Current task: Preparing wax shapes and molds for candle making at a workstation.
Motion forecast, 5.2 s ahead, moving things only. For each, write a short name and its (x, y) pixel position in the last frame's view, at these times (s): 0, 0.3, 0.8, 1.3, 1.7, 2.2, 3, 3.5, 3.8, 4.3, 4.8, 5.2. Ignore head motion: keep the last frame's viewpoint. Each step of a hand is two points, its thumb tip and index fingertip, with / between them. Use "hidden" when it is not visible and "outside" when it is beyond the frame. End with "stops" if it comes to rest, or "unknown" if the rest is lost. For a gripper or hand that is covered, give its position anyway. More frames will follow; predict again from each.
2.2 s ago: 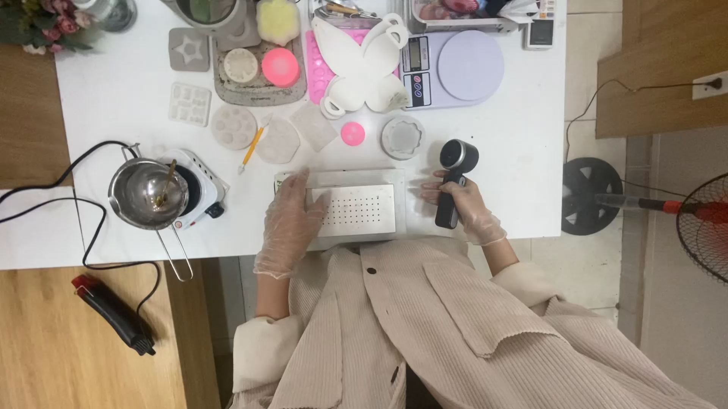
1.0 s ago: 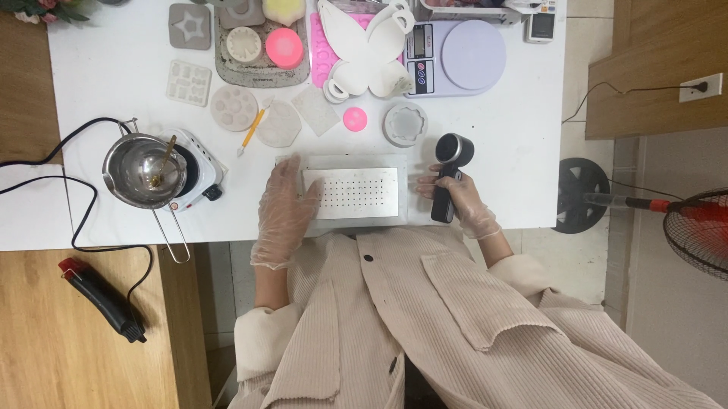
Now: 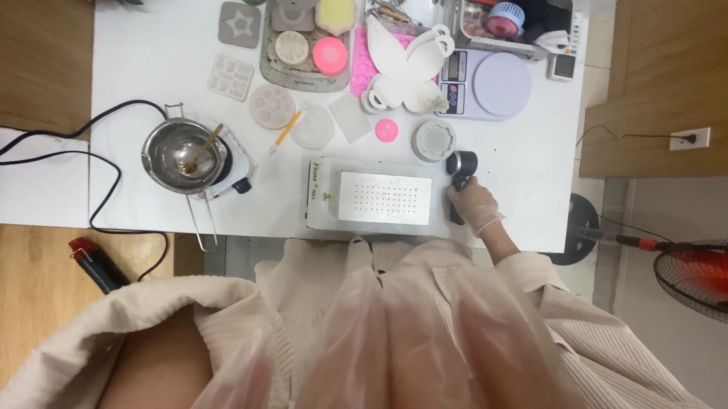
translucent rectangular silicone leaf mold: (350, 118) (350, 118) (350, 118) (337, 112) (333, 109) outside outside outside outside outside outside outside
right hand: (449, 188)/(470, 188) (425, 140)/(435, 135) (351, 134)/(362, 127) (353, 126)/(368, 123) (354, 115)/(360, 111) (450, 42)/(446, 32) (491, 115)/(539, 50) (471, 121)/(521, 47) (463, 109)/(516, 37) (438, 92)/(479, 33) (422, 81)/(469, 29) (421, 61)/(466, 16)

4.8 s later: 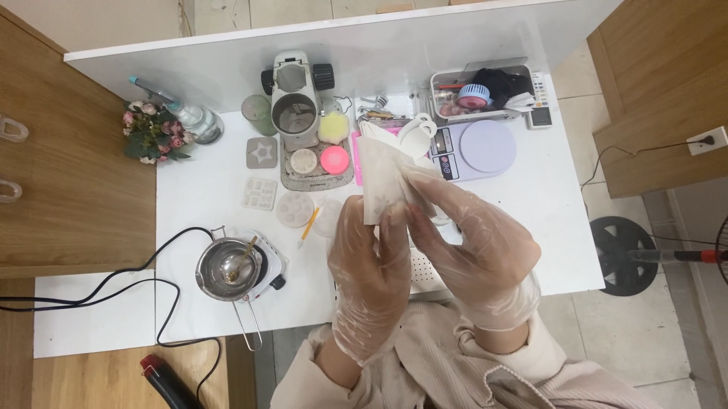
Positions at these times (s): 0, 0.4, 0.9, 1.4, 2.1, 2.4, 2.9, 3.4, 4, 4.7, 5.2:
translucent rectangular silicone leaf mold: (394, 184) (387, 174) (385, 164) (374, 158) (365, 183) (368, 190) (378, 189) (405, 168) (438, 177) (462, 214) (454, 214)
white wax maple leaf: hidden (404, 172) (419, 161) (415, 153) (489, 157) (482, 163) hidden hidden hidden hidden hidden
left hand: (397, 205)/(388, 207) (393, 196)/(387, 195) (387, 184)/(381, 191) (357, 168)/(368, 167) (347, 190)/(354, 181) (352, 199)/(356, 193) (363, 196)/(366, 191) (372, 185)/(381, 179) (406, 187)/(414, 180) (430, 205)/(431, 200) (427, 204)/(429, 204)
right hand: (409, 205)/(430, 174) (405, 191)/(426, 165) (435, 161)/(448, 139) (447, 135)/(433, 123) (492, 151)/(495, 147) (488, 159)/(489, 157) (492, 158)/(496, 154) (490, 140)/(470, 124) (482, 186)/(497, 150) (455, 199)/(490, 160) (456, 186)/(478, 168)

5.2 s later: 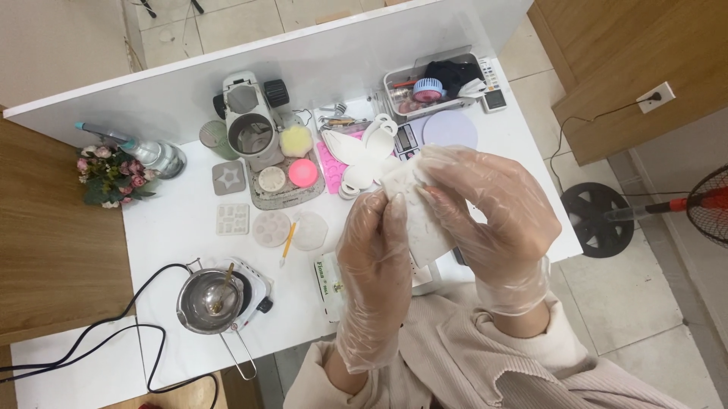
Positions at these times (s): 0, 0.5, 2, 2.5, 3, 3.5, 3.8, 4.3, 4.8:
translucent rectangular silicone leaf mold: (423, 211) (401, 193) (296, 294) (183, 386) (152, 362) (147, 326) (163, 306) (186, 272) (211, 260)
small white wax leaf: (421, 170) (447, 138) (356, 186) (240, 301) hidden hidden hidden hidden hidden
left hand: (397, 205)/(399, 204) (372, 191)/(381, 187) (262, 314)/(268, 294) outside/(171, 399) (139, 385)/(145, 366) (145, 346)/(139, 323) (175, 324)/(153, 304) (210, 286)/(186, 267) (219, 274)/(197, 252)
right hand: (418, 183)/(435, 163) (464, 136)/(460, 122) (372, 181)/(355, 176) (246, 294)/(240, 287) (209, 294)/(206, 284) (175, 317)/(167, 294) (182, 306)/(158, 293) (199, 280)/(178, 256) (229, 232)/(220, 217)

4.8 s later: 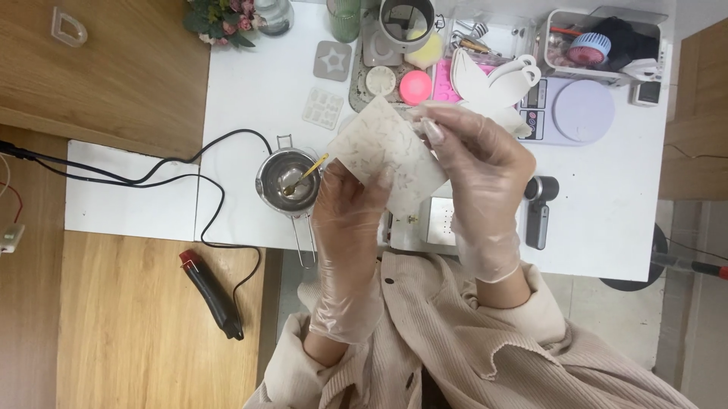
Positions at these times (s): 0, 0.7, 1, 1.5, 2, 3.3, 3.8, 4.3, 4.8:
translucent rectangular silicone leaf mold: (387, 156) (368, 160) (329, 166) (258, 192) (232, 200) (250, 197) (239, 193) (241, 186) (247, 182)
small white wax leaf: (419, 118) (435, 114) (417, 120) hidden hidden hidden hidden hidden hidden
left hand: (389, 176)/(367, 140) (364, 175)/(349, 155) (326, 179)/(309, 155) (256, 213)/(240, 189) (235, 214)/(223, 199) (250, 208)/(241, 196) (242, 204)/(228, 191) (245, 197)/(231, 183) (251, 196)/(238, 182)
right hand: (425, 135)/(429, 114) (466, 117)/(446, 99) (442, 121)/(425, 104) (319, 185)/(320, 174) (267, 187)/(262, 166) (270, 183)/(264, 172) (269, 192)/(250, 183) (282, 196)/(257, 183) (280, 197)/(266, 186)

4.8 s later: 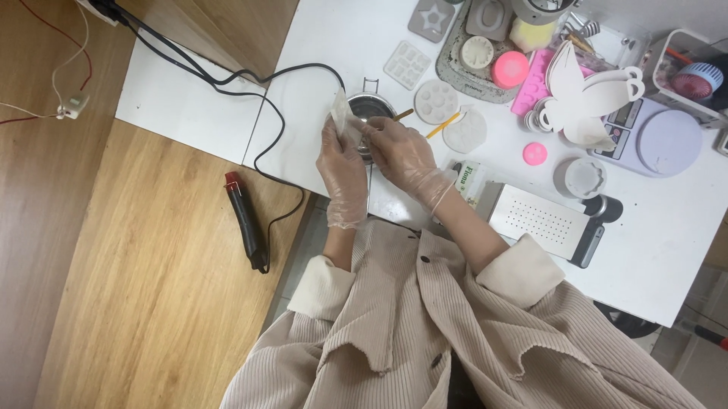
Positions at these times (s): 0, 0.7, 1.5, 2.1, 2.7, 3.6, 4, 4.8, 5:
translucent rectangular silicone leaf mold: (344, 119) (354, 123) (357, 139) (332, 139) (346, 140) (349, 138) (348, 125) (438, 142) (468, 144)
left hand: (344, 134)/(332, 117) (352, 139)/(338, 120) (358, 153)/(346, 136) (333, 146)/(321, 133) (344, 148)/(337, 137) (343, 146)/(336, 134) (353, 142)/(338, 127) (455, 153)/(438, 122) (483, 160)/(458, 123)
right hand: (372, 144)/(362, 128) (402, 134)/(395, 107) (385, 137)/(381, 122) (364, 137)/(369, 134) (360, 140)/(362, 131) (372, 131)/(368, 128) (383, 135)/(381, 114) (478, 157)/(521, 123) (507, 158)/(560, 126)

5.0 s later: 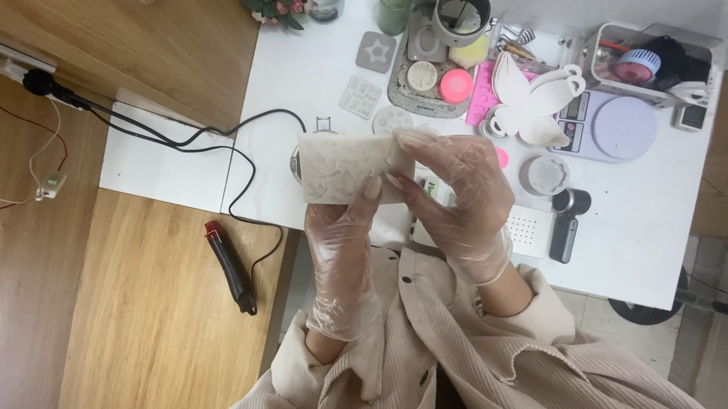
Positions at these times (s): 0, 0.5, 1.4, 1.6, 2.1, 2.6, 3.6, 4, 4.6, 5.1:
translucent rectangular silicone leaf mold: (355, 168) (391, 172) (381, 166) (385, 164) (388, 161) (381, 164) (277, 194) (283, 187) (298, 161) (304, 164)
small white wax leaf: hidden (434, 151) (458, 125) (465, 122) (471, 118) (456, 119) (315, 159) (317, 161) hidden hidden
left hand: (375, 180)/(355, 149) (409, 180)/(395, 154) (392, 175)/(376, 156) (397, 172)/(381, 153) (400, 167)/(379, 150) (391, 172)/(372, 155) (284, 198)/(281, 192) (287, 192)/(282, 182) (315, 175)/(306, 155) (328, 179)/(316, 160)
right hand: (393, 176)/(412, 144) (416, 168)/(450, 132) (490, 118)/(467, 107) (489, 121)/(477, 97) (480, 129)/(500, 79) (461, 137)/(476, 89) (320, 162)/(319, 154) (328, 161)/(326, 154) (340, 183)/(336, 153) (344, 181)/(349, 147)

